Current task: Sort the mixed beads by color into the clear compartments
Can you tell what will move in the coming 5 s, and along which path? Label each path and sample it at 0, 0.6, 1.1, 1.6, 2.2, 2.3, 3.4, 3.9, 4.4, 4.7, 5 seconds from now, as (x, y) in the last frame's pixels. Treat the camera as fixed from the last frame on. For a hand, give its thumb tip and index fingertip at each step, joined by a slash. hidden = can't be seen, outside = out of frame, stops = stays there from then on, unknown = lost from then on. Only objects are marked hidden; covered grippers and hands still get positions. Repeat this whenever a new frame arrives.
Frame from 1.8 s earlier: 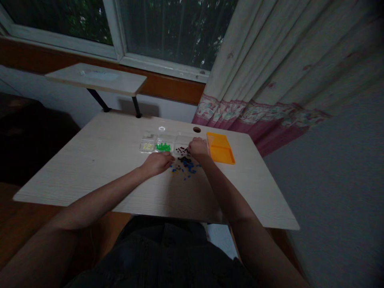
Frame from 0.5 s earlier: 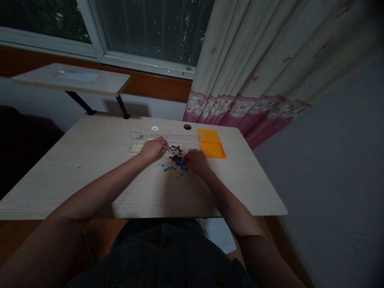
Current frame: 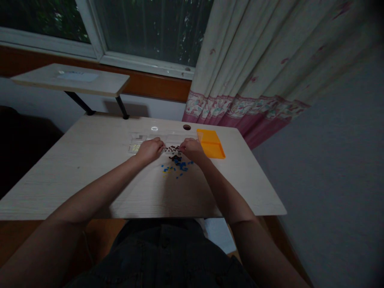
left hand: (164, 147)/(163, 148) (168, 157)/(169, 156) (170, 158)/(167, 158) (167, 158)/(165, 158) (164, 151)/(164, 150) (165, 149)/(164, 149) (165, 160)/(165, 157) (166, 158)/(164, 158) (171, 147)/(170, 147) (171, 163)/(172, 159) (172, 162)/(171, 160)
right hand: (182, 148)/(181, 149) (183, 149)/(184, 150) (185, 159)/(184, 160) (179, 159)/(178, 158) (178, 157)/(178, 158) (178, 157)/(178, 158) (176, 146)/(176, 147) (177, 157)/(177, 157) (178, 159)/(178, 160) stops

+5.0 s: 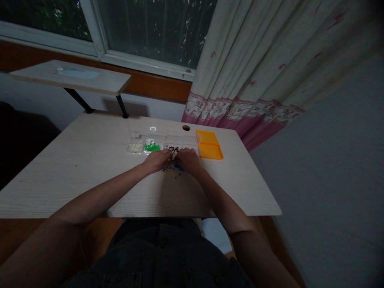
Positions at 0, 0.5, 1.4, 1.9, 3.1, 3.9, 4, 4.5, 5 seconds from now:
left hand: (171, 162)/(170, 160) (168, 161)/(166, 160) (165, 148)/(165, 146) (167, 157)/(168, 156) (172, 147)/(171, 146) (174, 160)/(172, 160) (173, 161)/(172, 160) (172, 160)/(171, 160) (171, 156)/(170, 157)
right hand: (178, 159)/(178, 160) (177, 146)/(177, 147) (174, 156)/(175, 157) (184, 158)/(182, 158) (180, 147)/(180, 148) (183, 158)/(183, 157) (183, 158)/(183, 158) (183, 159)/(182, 158) (181, 149)/(179, 148)

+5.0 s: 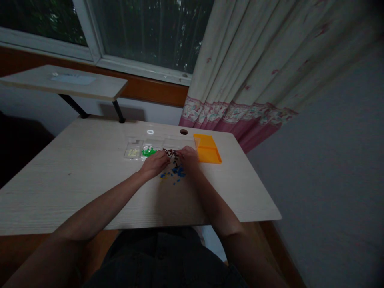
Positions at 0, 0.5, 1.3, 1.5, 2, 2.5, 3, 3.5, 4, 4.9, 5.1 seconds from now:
dark brown bead: hidden hidden hidden hidden hidden hidden (179, 164) (177, 154) (178, 151) hidden hidden
left hand: (168, 162)/(167, 162) (166, 155)/(165, 156) (171, 163)/(175, 161) (172, 164)/(175, 162) (170, 163)/(172, 162) (168, 165)/(172, 165) (170, 166)/(171, 166) (169, 159)/(168, 158) (165, 152)/(164, 152) (172, 169)/(175, 168) (172, 169)/(174, 168)
right hand: (178, 153)/(177, 152) (182, 160)/(178, 158) (179, 163)/(178, 164) (179, 161)/(179, 162) (184, 161)/(182, 162) (182, 162)/(183, 163) (182, 164)/(180, 165) (179, 154)/(178, 155) (180, 152)/(179, 151) (181, 168)/(178, 168) (181, 165)/(179, 166)

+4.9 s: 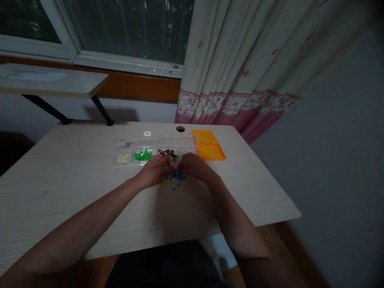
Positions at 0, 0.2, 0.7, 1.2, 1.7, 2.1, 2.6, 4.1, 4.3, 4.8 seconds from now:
left hand: (170, 172)/(174, 170) (170, 172)/(173, 171) (171, 171)/(170, 170) (166, 162)/(166, 161) (160, 156)/(165, 151) (171, 176)/(176, 173) (173, 179)/(176, 175) (163, 158)/(162, 157) stops
right hand: (181, 170)/(178, 170) (181, 166)/(178, 167) (177, 153)/(175, 152) (178, 153)/(176, 152) (177, 154)/(176, 154) (178, 153)/(177, 154) (179, 168)/(178, 169) (177, 174)/(175, 174) (178, 171)/(176, 172) (176, 174)/(174, 173)

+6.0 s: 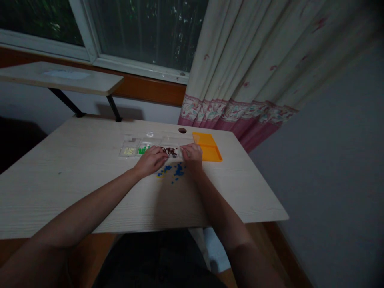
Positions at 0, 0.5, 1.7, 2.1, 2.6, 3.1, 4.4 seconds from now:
blue bead: hidden hidden hidden hidden hidden (174, 167) (184, 157)
left hand: (166, 160)/(169, 158) (160, 159)/(166, 159) (179, 166)/(179, 164) (177, 165)/(177, 162) (172, 171)/(175, 168) (175, 168)/(174, 169) (174, 158)/(175, 157)
right hand: (183, 149)/(181, 147) (172, 170)/(169, 164) (191, 157)/(188, 157) (190, 157)/(187, 156) (196, 152)/(195, 152) (196, 151)/(194, 152) (187, 157)/(185, 158)

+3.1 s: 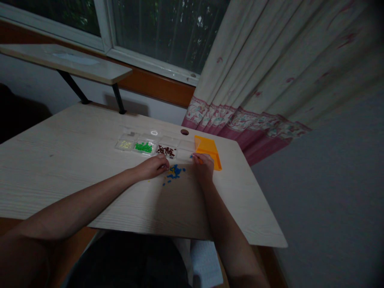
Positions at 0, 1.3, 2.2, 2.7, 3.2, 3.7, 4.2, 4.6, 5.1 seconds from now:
blue bead: (169, 168) (181, 159) (187, 159) hidden hidden hidden hidden hidden hidden
blue bead: hidden hidden hidden hidden (167, 164) (169, 161) (172, 161) (187, 157) (187, 158)
left hand: (169, 169)/(168, 170) (170, 158)/(172, 157) (165, 171)/(166, 166) (167, 168)/(166, 167) (167, 167)/(164, 166) (168, 161)/(167, 164) (169, 161)/(170, 163) (168, 162)/(173, 159) (164, 162)/(170, 162)
right hand: (195, 155)/(193, 155) (184, 160)/(182, 160) (194, 155)/(192, 156) (185, 158)/(183, 160) (171, 169)/(170, 166) (172, 164)/(170, 163) (173, 163)/(172, 162) (189, 156)/(188, 156) (195, 155)/(194, 155)

